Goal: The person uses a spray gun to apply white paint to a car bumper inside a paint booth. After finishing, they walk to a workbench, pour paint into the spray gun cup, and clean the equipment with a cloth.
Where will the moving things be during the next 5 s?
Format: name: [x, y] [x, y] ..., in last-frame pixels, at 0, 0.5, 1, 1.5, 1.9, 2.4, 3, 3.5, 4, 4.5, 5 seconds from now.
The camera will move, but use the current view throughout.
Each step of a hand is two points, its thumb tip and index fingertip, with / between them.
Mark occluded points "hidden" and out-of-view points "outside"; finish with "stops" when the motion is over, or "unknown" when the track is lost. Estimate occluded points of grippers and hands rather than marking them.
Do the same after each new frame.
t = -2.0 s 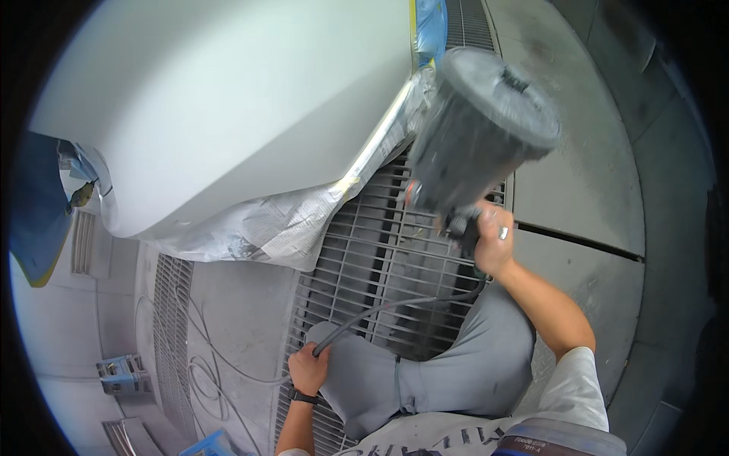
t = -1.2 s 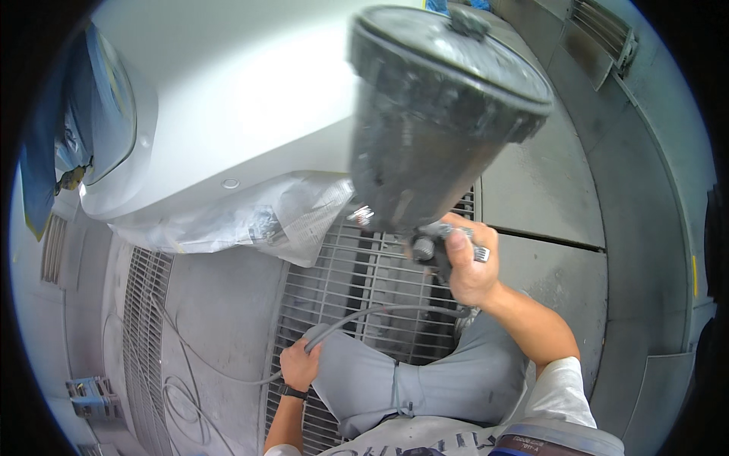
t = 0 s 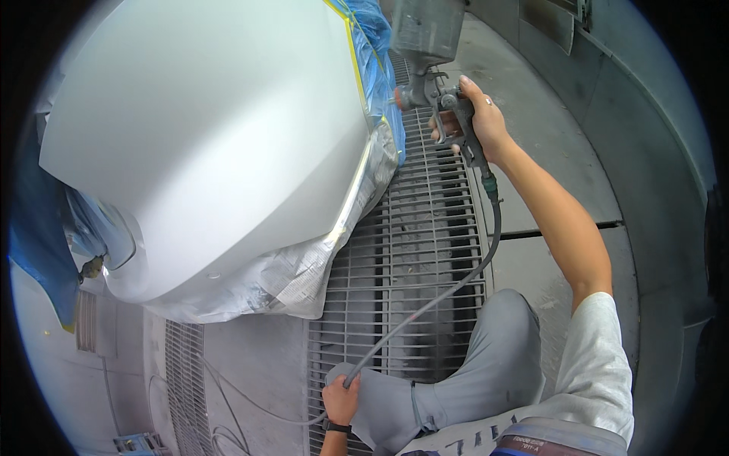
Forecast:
gray paint spray gun with cup: [431, 71] [415, 80] [435, 144] [439, 119] [415, 204] [508, 96] [540, 176] hidden hidden hidden hidden
long gray air hose: [439, 299] [454, 282] [433, 311] [440, 286] [439, 365] [472, 391] outside outside hidden hidden hidden
left hand: [359, 376]/[349, 386] [365, 375]/[356, 384] [351, 388]/[342, 398] [359, 382]/[352, 393] [327, 442]/[315, 450] outside outside outside outside [186, 436]/[188, 432] [176, 424]/[179, 420]
right hand: [461, 76]/[434, 99] [463, 81]/[428, 93] [460, 163]/[437, 178] [449, 130]/[443, 149] [445, 222]/[426, 234] [530, 119]/[512, 133] [622, 292]/[586, 234] unknown

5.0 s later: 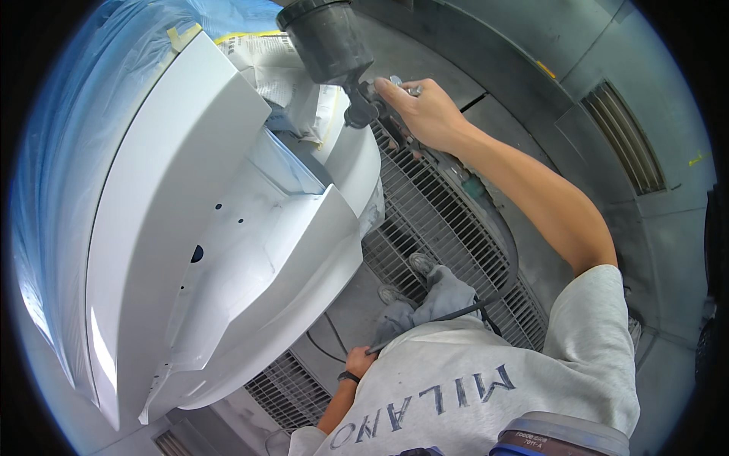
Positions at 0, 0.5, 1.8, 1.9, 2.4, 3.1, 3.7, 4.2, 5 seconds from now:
gray paint spray gun with cup: [347, 78] [377, 50] [464, 54] [508, 82] [377, 415] outside [221, 431] [203, 423] [209, 409]
long gray air hose: [467, 310] [477, 293] [471, 288] [469, 297] [388, 391] [238, 424] [229, 432] [205, 419] [175, 382]
left hand: [375, 353]/[371, 353] [387, 348]/[382, 347] [398, 354]/[393, 358] [394, 356]/[390, 359] [364, 394]/[362, 391] [290, 433]/[292, 433] [240, 429]/[240, 427] [212, 413]/[209, 411] [153, 353]/[152, 351]
right hand: [377, 85]/[385, 118] [398, 52]/[415, 88] [490, 89]/[466, 88] [536, 124]/[503, 113] [399, 439]/[378, 404] [249, 443]/[231, 446] [235, 442]/[223, 432] [212, 439]/[216, 430] [205, 415]/[205, 403]

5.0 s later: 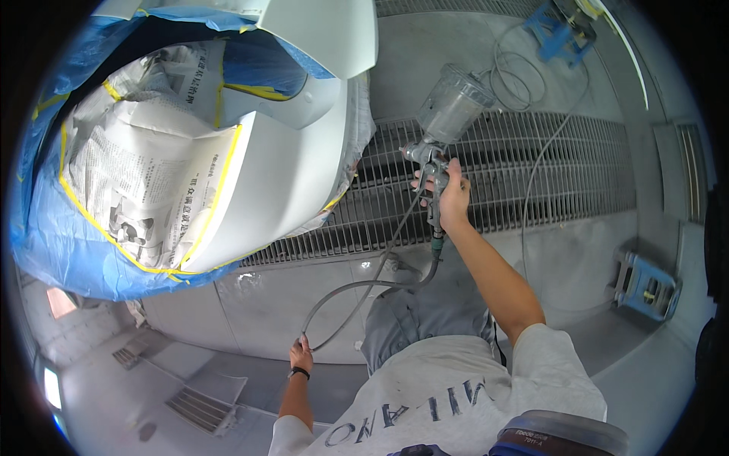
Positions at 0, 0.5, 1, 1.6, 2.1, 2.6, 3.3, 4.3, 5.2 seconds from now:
gray paint spray gun with cup: [440, 135] [395, 177] [361, 156] [358, 152] [368, 162] [330, 156] [355, 139] [411, 135] [396, 100]
long gray air hose: [367, 283] [396, 263] [434, 184] [446, 174] [448, 187] [424, 208] [434, 211] [427, 223] [430, 189]
left hand: [304, 335]/[304, 345] [365, 310]/[360, 312] [438, 268]/[427, 276] [456, 259]/[446, 268] [447, 270]/[436, 276] [411, 297]/[404, 305] [420, 302]/[412, 308] [394, 298]/[387, 305] [382, 234]/[372, 236]
right hand: [455, 158]/[429, 166] [433, 207]/[430, 178] [393, 139]/[373, 119] [390, 136]/[365, 117] [401, 145]/[377, 126] [370, 159]/[359, 128] [391, 143]/[385, 117] [442, 145]/[440, 125] [422, 117]/[413, 98]

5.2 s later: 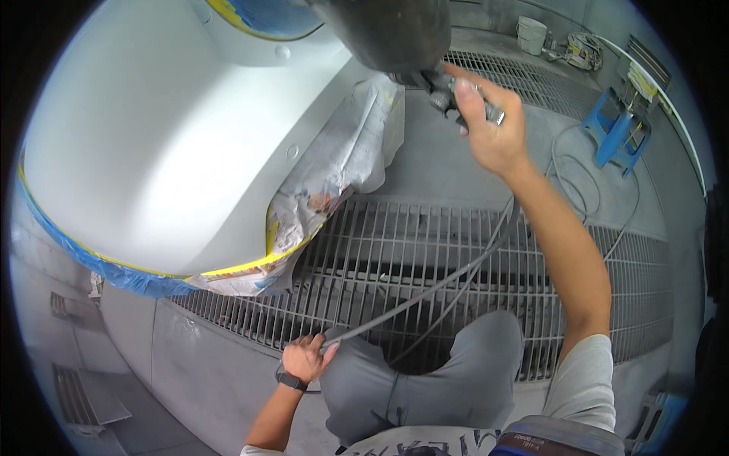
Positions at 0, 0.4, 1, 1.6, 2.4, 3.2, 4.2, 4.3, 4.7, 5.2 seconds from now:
gray paint spray gun with cup: [404, 51] [378, 50] [336, 116] [403, 164] [446, 109] [403, 153] [341, 70] [281, 51] [201, 40] [354, 23]
long gray air hose: [439, 286] [411, 315] [411, 329] [397, 337] [385, 305] [379, 312] [420, 323] [416, 324] [400, 319] [414, 319]
left hand: [338, 345]/[321, 343] [323, 360]/[309, 360] [322, 367]/[309, 368] [319, 372]/[306, 373] [300, 371]/[290, 375] [296, 372]/[287, 379] [341, 357]/[329, 356] [340, 357]/[328, 357] [328, 361]/[318, 364] [334, 364]/[323, 365]
right hand: [452, 88]/[440, 71] [413, 77]/[413, 63] [398, 129]/[376, 153] [437, 210]/[412, 198] [462, 135]/[434, 131] [434, 174]/[394, 173] [417, 129]/[408, 100] [363, 92]/[366, 68] [248, 60]/[286, 52] [397, 44]/[399, 38]

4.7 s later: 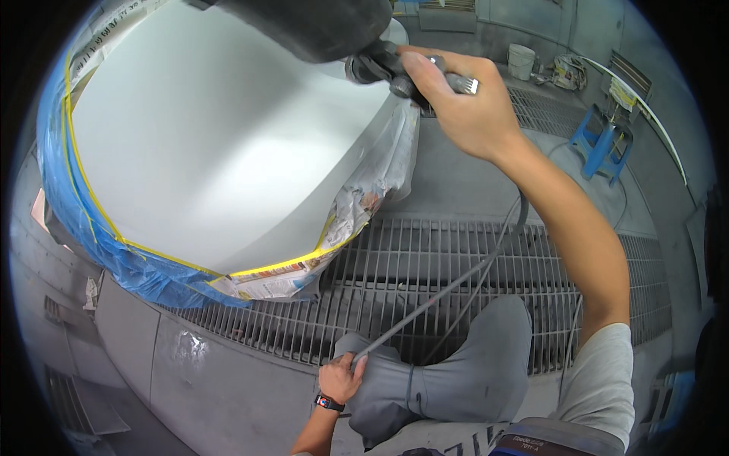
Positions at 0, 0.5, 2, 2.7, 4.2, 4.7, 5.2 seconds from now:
gray paint spray gun with cup: [347, 40] [436, 59] [460, 126] [504, 126] hidden [705, 202] [657, 106]
long gray air hose: [456, 284] [464, 286] [430, 281] [483, 279] [662, 155] [652, 137] [594, 74]
left hand: [365, 358]/[353, 363] [370, 361]/[358, 364] [343, 370]/[333, 377] [351, 369]/[332, 379] [592, 133]/[583, 131] [603, 95]/[600, 88] [561, 69]/[555, 65]
right hand: [402, 67]/[399, 69] [468, 78]/[459, 73] [477, 142]/[448, 144] [527, 147]/[505, 152] unknown

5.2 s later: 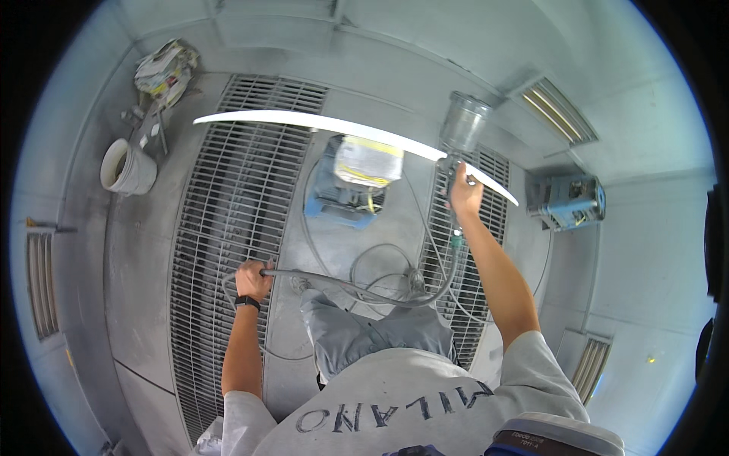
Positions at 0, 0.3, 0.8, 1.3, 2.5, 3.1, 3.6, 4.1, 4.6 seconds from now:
gray paint spray gun with cup: [459, 146] [303, 92] [183, 89] [372, 94] [508, 159] [197, 71] [356, 85] [555, 205] [461, 151]
long gray air hose: [376, 296] [299, 277] [241, 257] [326, 287] [445, 298] [290, 219] [381, 257] [470, 299] [404, 285]
left hand: [269, 263]/[260, 274] [212, 270]/[207, 283] [197, 302]/[197, 317] [243, 276]/[237, 286] [334, 259]/[325, 264] [230, 276]/[227, 289] [281, 266]/[273, 277] [376, 267]/[365, 265] [291, 252]/[284, 253]
right hand: [459, 163]/[462, 175] [308, 105]/[317, 119] [185, 90]/[201, 100] [385, 104]/[382, 129] [513, 166]/[507, 184] [209, 64]/[219, 84] [374, 85]/[379, 113] [558, 216]/[549, 229] [470, 170]/[465, 186]

